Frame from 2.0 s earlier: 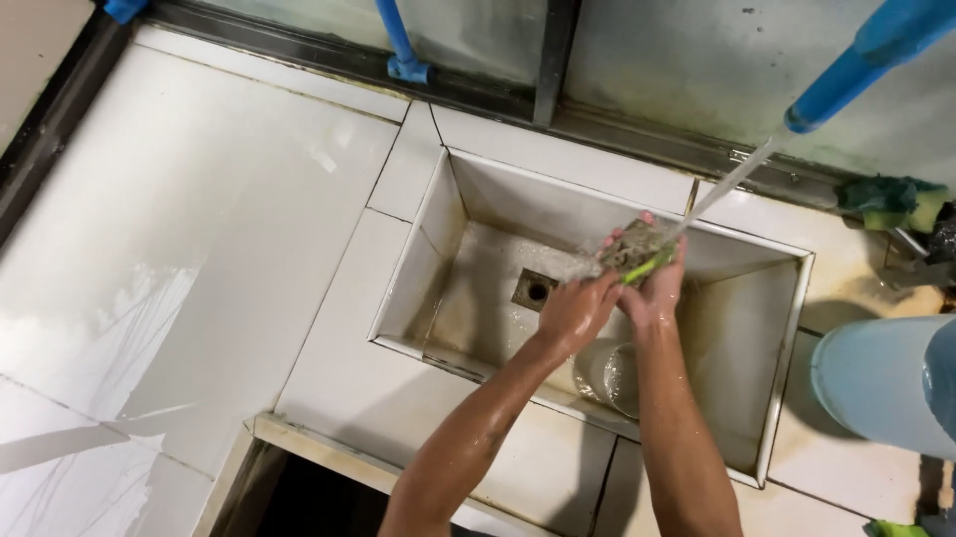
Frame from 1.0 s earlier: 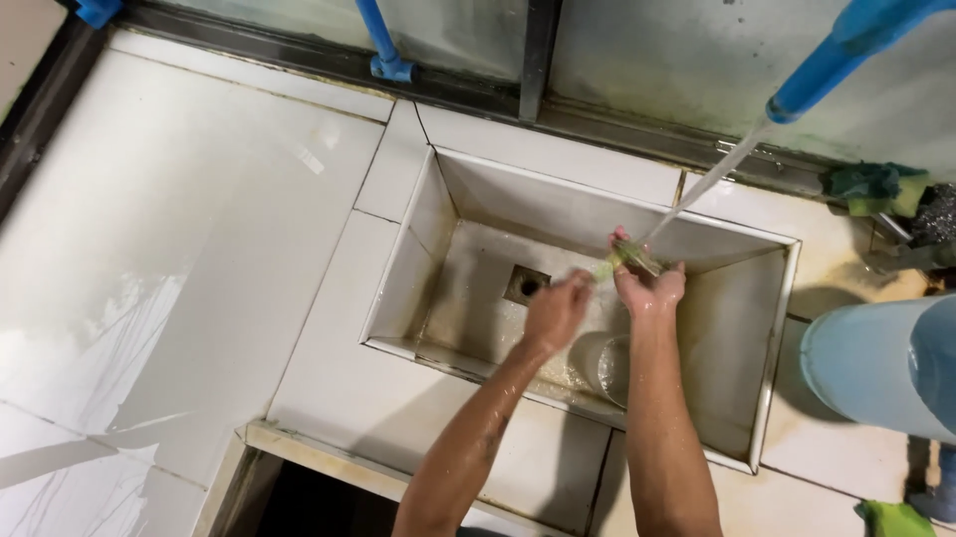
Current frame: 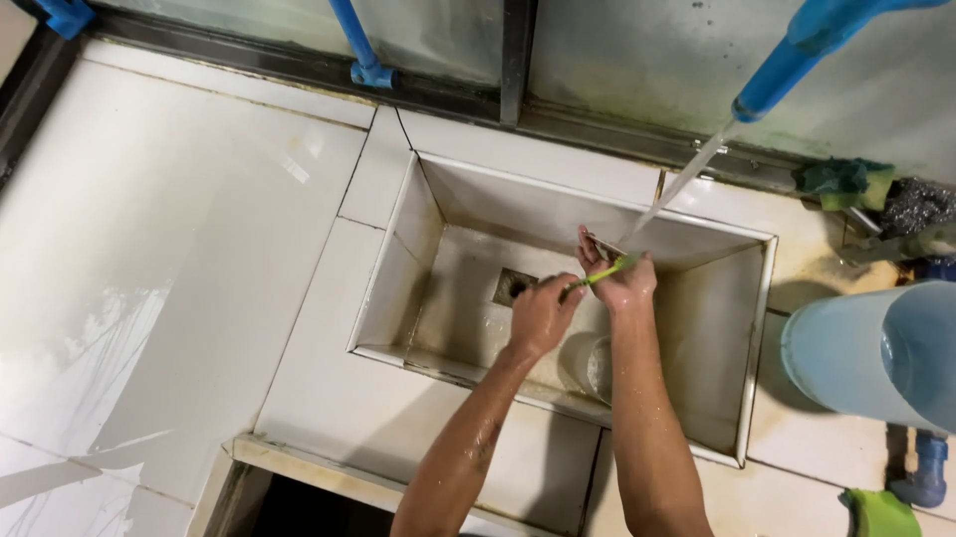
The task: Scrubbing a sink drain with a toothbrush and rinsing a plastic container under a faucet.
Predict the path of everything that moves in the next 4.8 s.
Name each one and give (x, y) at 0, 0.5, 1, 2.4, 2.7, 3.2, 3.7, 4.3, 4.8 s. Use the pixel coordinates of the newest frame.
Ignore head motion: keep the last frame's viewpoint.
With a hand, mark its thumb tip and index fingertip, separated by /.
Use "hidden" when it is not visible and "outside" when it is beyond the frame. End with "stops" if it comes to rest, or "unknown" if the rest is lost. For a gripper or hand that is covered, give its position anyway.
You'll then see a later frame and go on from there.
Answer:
green toothbrush: (597, 276) (587, 238) (582, 254) (620, 208) (593, 188) (584, 243) (589, 244) (595, 236) (579, 254)
square perforated drain cover: (611, 249) (618, 236) (621, 235) (629, 240) (610, 238) (610, 261) (615, 263) (630, 248) (619, 235)
left hand: (584, 286)/(581, 281) (588, 269)/(588, 260) (565, 267)/(564, 262) (614, 238)/(602, 222) (601, 226)/(585, 223) (574, 264)/(572, 261) (579, 261)/(574, 259) (582, 261)/(578, 261) (570, 281)/(566, 275)
right hand: (656, 254)/(606, 237) (661, 235)/(612, 229) (645, 253)/(601, 220) (643, 236)/(602, 227) (618, 243)/(619, 236) (618, 260)/(622, 249) (629, 263)/(637, 245) (644, 256)/(654, 247) (637, 253)/(636, 251)

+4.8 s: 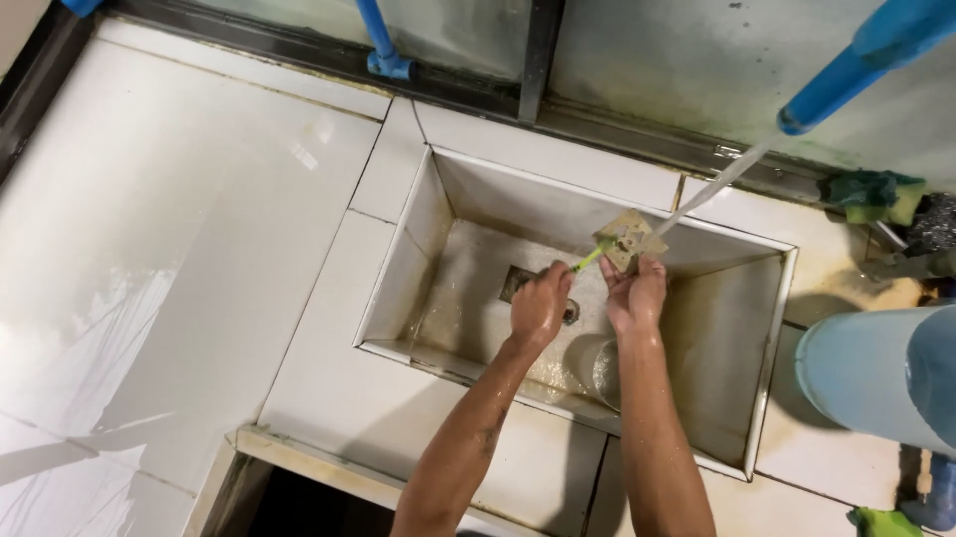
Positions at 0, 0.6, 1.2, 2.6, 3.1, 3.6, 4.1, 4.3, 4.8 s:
green toothbrush: (589, 258) (590, 244) (593, 218) (580, 266) (593, 245) (596, 258) (634, 264) (639, 265) (628, 260)
square perforated drain cover: (630, 240) (639, 234) (637, 240) (628, 248) (641, 259) (634, 263) (631, 252) stops
left hand: (578, 285)/(574, 279) (581, 261)/(578, 253) (604, 245)/(591, 233) (574, 291)/(576, 284) (575, 271)/(577, 259) (587, 283)/(585, 273) (608, 278)/(607, 269) (613, 275)/(615, 263) (597, 274)/(606, 261)
right hand: (648, 260)/(647, 257) (660, 240)/(661, 233) (664, 238)/(647, 228) (671, 230)/(633, 212) (682, 242)/(643, 222) (677, 243)/(645, 219) (659, 230)/(630, 214) (647, 231)/(627, 215) (652, 226)/(624, 214)

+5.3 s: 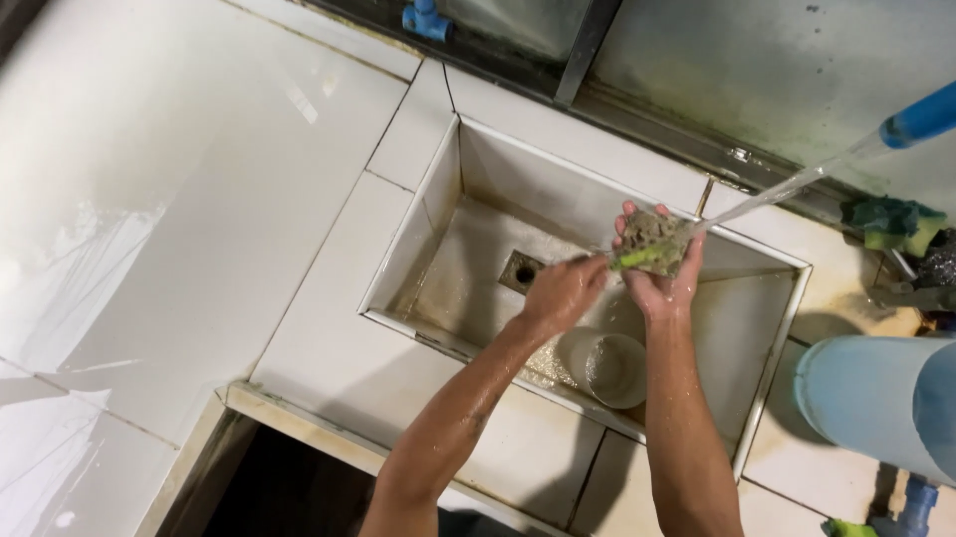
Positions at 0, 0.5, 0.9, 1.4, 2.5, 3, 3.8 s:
green toothbrush: (635, 258) (598, 252) (624, 259) (628, 268) (661, 252) (662, 253) (654, 280)
square perforated drain cover: (656, 240) (659, 237) (672, 243) (676, 258) (665, 252) (657, 241) (668, 238)
left hand: (613, 289)/(619, 275) (578, 279)/(580, 269) (612, 287)/(614, 274) (608, 285)/(609, 275) (636, 269)/(635, 258) (638, 276)/(637, 267) (627, 300)/(628, 291)
right hand: (699, 224)/(659, 210) (711, 224)/(683, 202) (731, 235)/(695, 213) (729, 237)/(689, 216) (698, 222)/(661, 208) (704, 224)/(664, 209) (732, 226)/(677, 206)

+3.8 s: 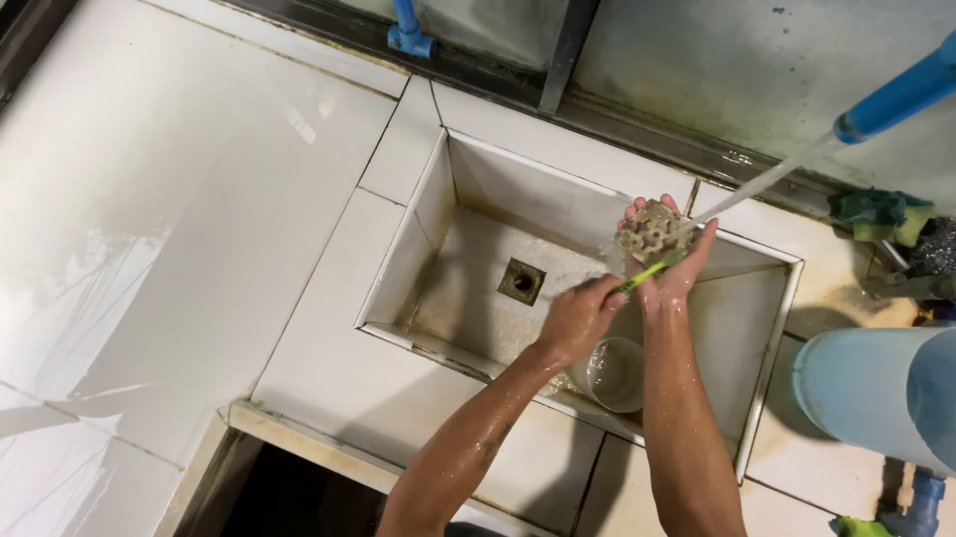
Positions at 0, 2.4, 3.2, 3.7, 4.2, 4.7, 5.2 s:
green toothbrush: (644, 276) (705, 199) (632, 199) (489, 253) (476, 264) (486, 275) (498, 287)
square perforated drain cover: (656, 234) (682, 230) (619, 235) (618, 262) (611, 363) (621, 280) (616, 374)
left hand: (619, 297)/(620, 288) (680, 238)/(675, 234) (628, 247)/(625, 221) (475, 272)/(474, 265) (465, 281)/(465, 277) (498, 276)/(497, 280) (490, 284)/(494, 287)
right hand: (717, 220)/(663, 202) outside/(949, 270) (617, 204)/(599, 225) (638, 254)/(648, 262) (621, 349)/(620, 365) (623, 261)/(630, 273) (606, 366)/(620, 365)

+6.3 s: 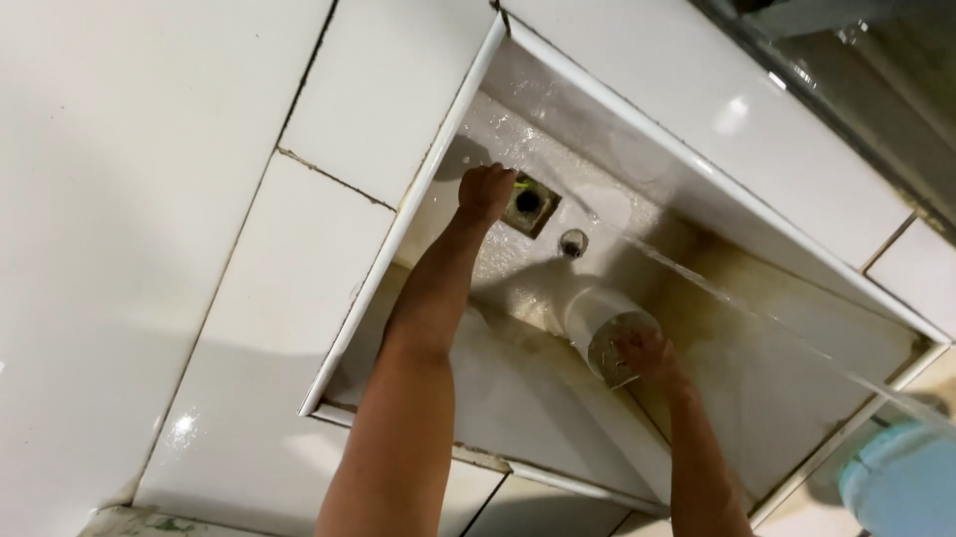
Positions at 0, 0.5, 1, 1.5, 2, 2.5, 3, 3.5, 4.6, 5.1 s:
green toothbrush: (517, 180) (507, 189) (508, 196) (509, 203) (508, 208) (507, 214) (509, 225) (522, 218) hidden hidden
square perforated drain cover: (621, 352) (658, 275) (623, 338) (627, 359) (623, 347) (682, 265) (613, 342) (655, 273) (636, 277) (636, 240)
left hand: (508, 184)/(508, 185) (499, 188)/(496, 188) (505, 192)/(504, 199) (498, 195)/(497, 199) (525, 174)/(506, 194) (501, 231)/(500, 232) (497, 233)/(500, 220) (521, 239)/(523, 222) (513, 181)/(512, 173) (542, 171)/(540, 177)
right hand: (613, 339)/(629, 339) (678, 267)/(676, 275) (634, 328)/(643, 303) (622, 342)/(633, 342) (632, 331)/(642, 349) (719, 259)/(718, 273) (605, 316)/(617, 303) (668, 260)/(673, 258) (644, 271)/(646, 243) (656, 227)/(651, 236)

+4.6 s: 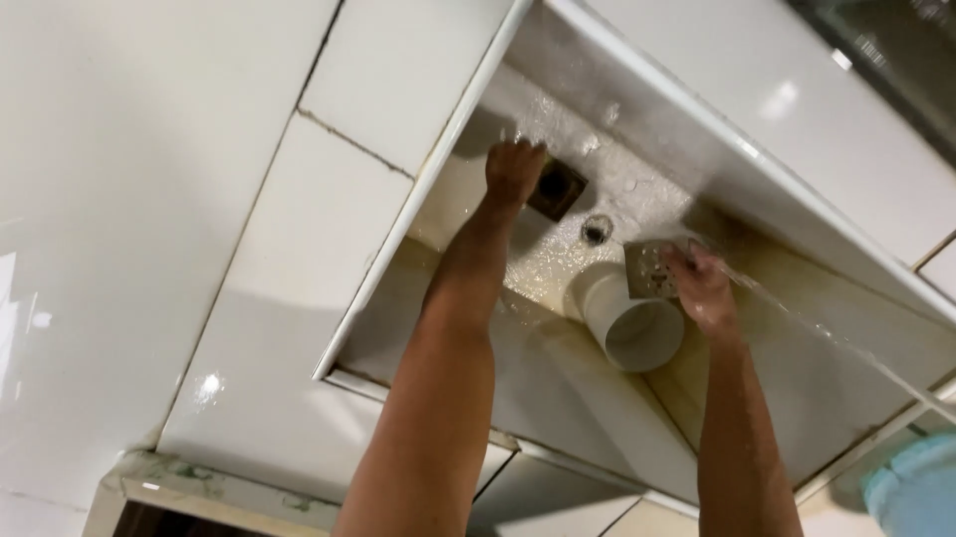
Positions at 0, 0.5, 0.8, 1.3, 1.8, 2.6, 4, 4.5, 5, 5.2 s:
green toothbrush: hidden hidden hidden (623, 194) (734, 243) (682, 221) (591, 176) (583, 158) (586, 166) (586, 168)
square perforated drain cover: (657, 268) (660, 230) (655, 231) (645, 232) (716, 250) (687, 259) (563, 196) stops
left hand: (536, 165)/(536, 156) (567, 155)/(565, 162) (573, 162)/(568, 176) (609, 203)/(609, 201) (676, 258)/(685, 237) (659, 242)/(653, 236) (557, 174)/(560, 175) (554, 161)/(560, 159) (564, 172)/(560, 173) (560, 174)/(557, 173)
right hand: (666, 262)/(671, 233) (682, 217)/(676, 227) unknown

